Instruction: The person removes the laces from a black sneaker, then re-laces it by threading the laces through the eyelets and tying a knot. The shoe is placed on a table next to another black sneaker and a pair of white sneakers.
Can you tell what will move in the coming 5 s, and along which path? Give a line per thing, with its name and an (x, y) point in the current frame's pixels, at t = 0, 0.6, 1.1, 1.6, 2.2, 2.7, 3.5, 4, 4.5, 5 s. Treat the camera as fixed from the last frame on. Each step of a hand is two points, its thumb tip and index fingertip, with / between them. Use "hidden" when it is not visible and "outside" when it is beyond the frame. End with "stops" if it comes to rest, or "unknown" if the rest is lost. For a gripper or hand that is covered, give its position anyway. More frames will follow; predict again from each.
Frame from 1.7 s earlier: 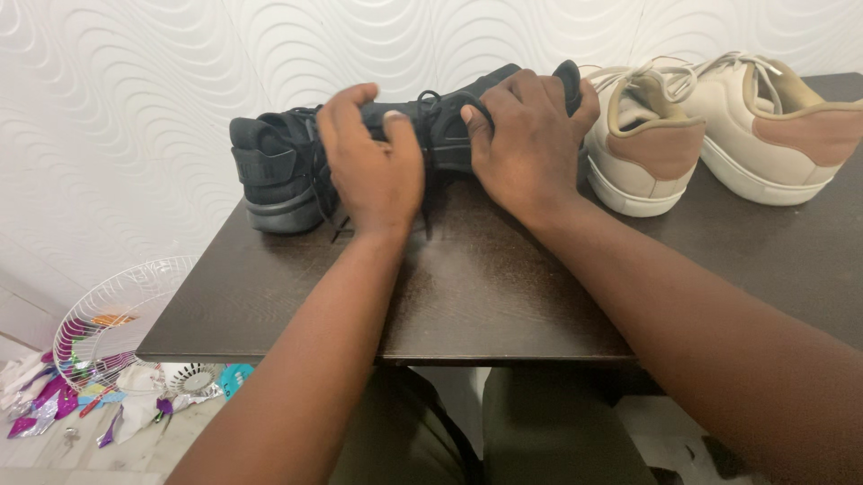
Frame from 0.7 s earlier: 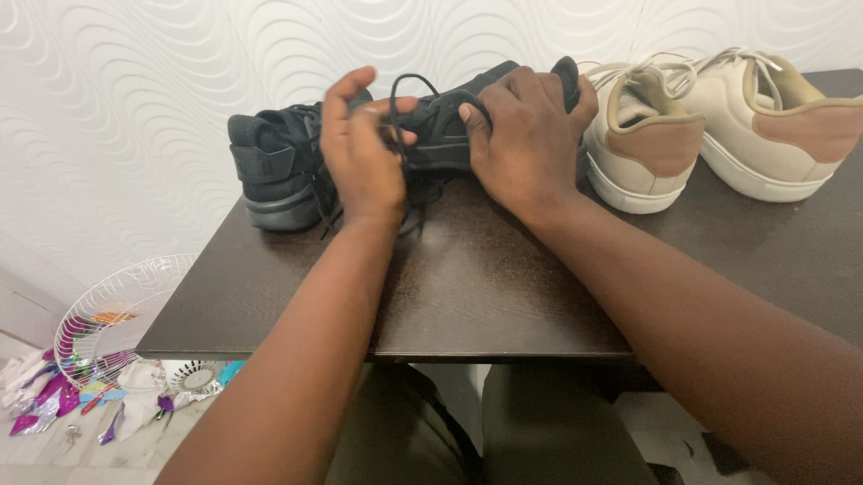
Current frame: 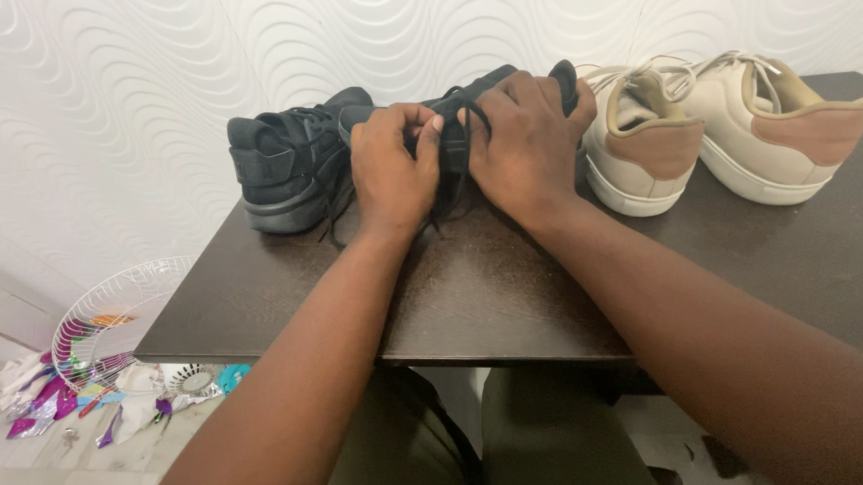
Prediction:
black shoelace: (445, 155) (429, 169) (435, 155) (344, 218) (343, 230) (335, 228) (337, 226) (342, 226) (417, 224) (320, 232)
left hand: (438, 125)/(428, 122) (367, 93)/(372, 99) (436, 125)/(424, 118) (410, 96)/(409, 105) (375, 89)/(380, 96) (441, 120)/(418, 118) (424, 106)/(410, 110) (388, 95)/(382, 105) (365, 110)/(367, 124) (435, 179)/(397, 163)

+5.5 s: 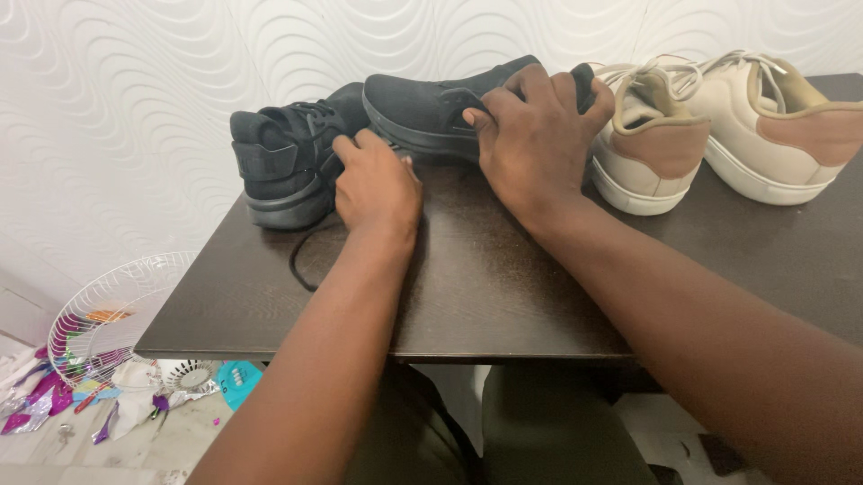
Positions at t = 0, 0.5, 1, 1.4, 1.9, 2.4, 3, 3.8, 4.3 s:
black sneaker: (458, 115) (458, 117) (453, 122) (450, 119) (453, 141) (458, 142) (489, 142) stops
black shoelace: (317, 232) (314, 239) (405, 218) (444, 78) (497, 53) (481, 61) (485, 7) (497, 26) (496, 83)
left hand: (404, 162)/(369, 154) (390, 180)/(381, 179) (362, 70)/(373, 103) outside outside/(435, 35) (431, 13)/(453, 19) (444, 18)/(449, 22) (401, 15)/(404, 29) (398, 49)/(392, 66)
right hand: (470, 115)/(488, 114) (468, 117)/(486, 118) (462, 123)/(478, 123) (454, 127)/(481, 122) (469, 120)/(509, 38) (478, 108)/(479, 84) outside/(526, 27) outside/(527, 6) outside/(528, 5)

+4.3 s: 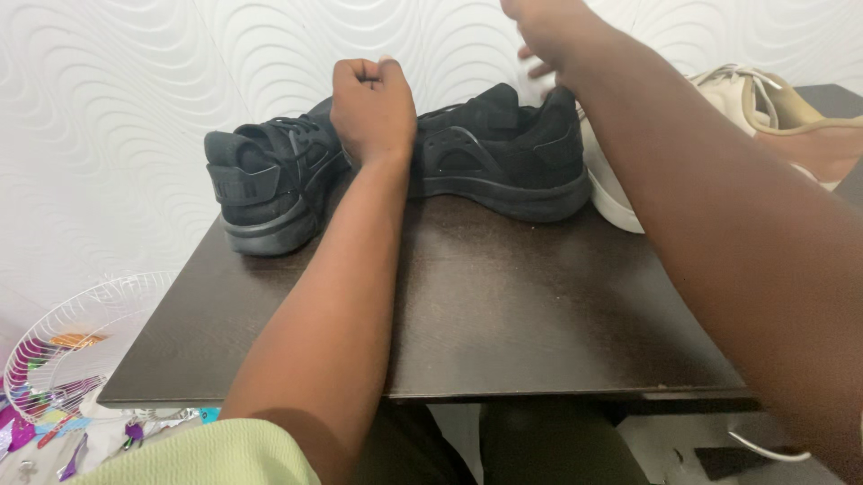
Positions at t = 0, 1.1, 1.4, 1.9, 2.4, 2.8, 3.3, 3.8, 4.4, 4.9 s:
black sneaker: (483, 159) (475, 181) (476, 181) (476, 181) (476, 181) (507, 192) (585, 132) (587, 134) (592, 155) (600, 157)
white sneaker with tan heel: (607, 182) (678, 148) (686, 148) (718, 144) (710, 159) stops
left hand: (386, 64)/(380, 81) (376, 67)/(377, 80) (375, 71)/(377, 82) (376, 73)/(382, 87) (374, 75)/(386, 92) (410, 65)/(432, 71) (442, 112)/(453, 90) (427, 133)/(407, 134) (434, 114)/(422, 104) (399, 87)/(395, 93)
right hand: (502, 0)/(521, 18) (551, 107)/(549, 133) (561, 100)/(570, 121) (584, 102)/(597, 113) (491, 92)/(481, 122) (520, 172)/(484, 137) (595, 10)/(596, 27) (613, 19)/(627, 28) (621, 45)/(616, 37) (448, 14)/(459, 25)

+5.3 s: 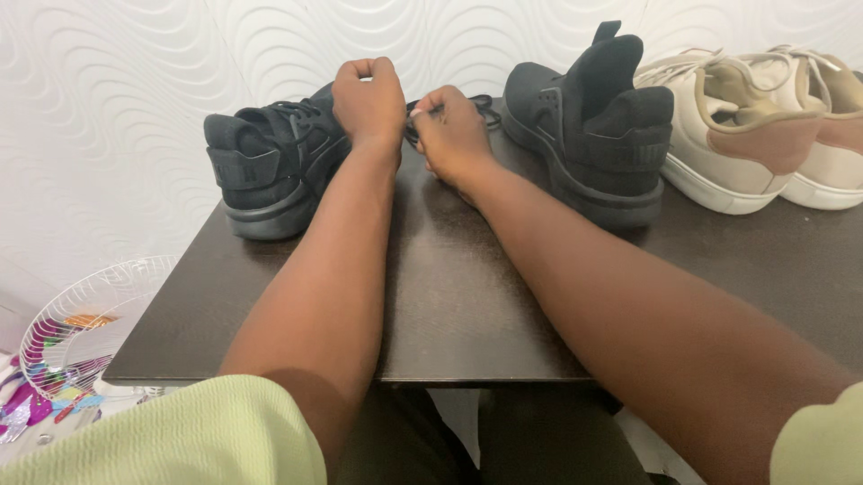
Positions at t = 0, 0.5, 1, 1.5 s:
black sneaker: (280, 159) (280, 159) (292, 159) (414, 152)
left hand: (381, 65)/(382, 72) (353, 17)/(338, 23) (253, 113)/(270, 125) (363, 101)/(362, 124)
right hand: (417, 112)/(422, 112) (404, 121)/(408, 122) (398, 123)/(405, 127) (433, 85)/(421, 105)

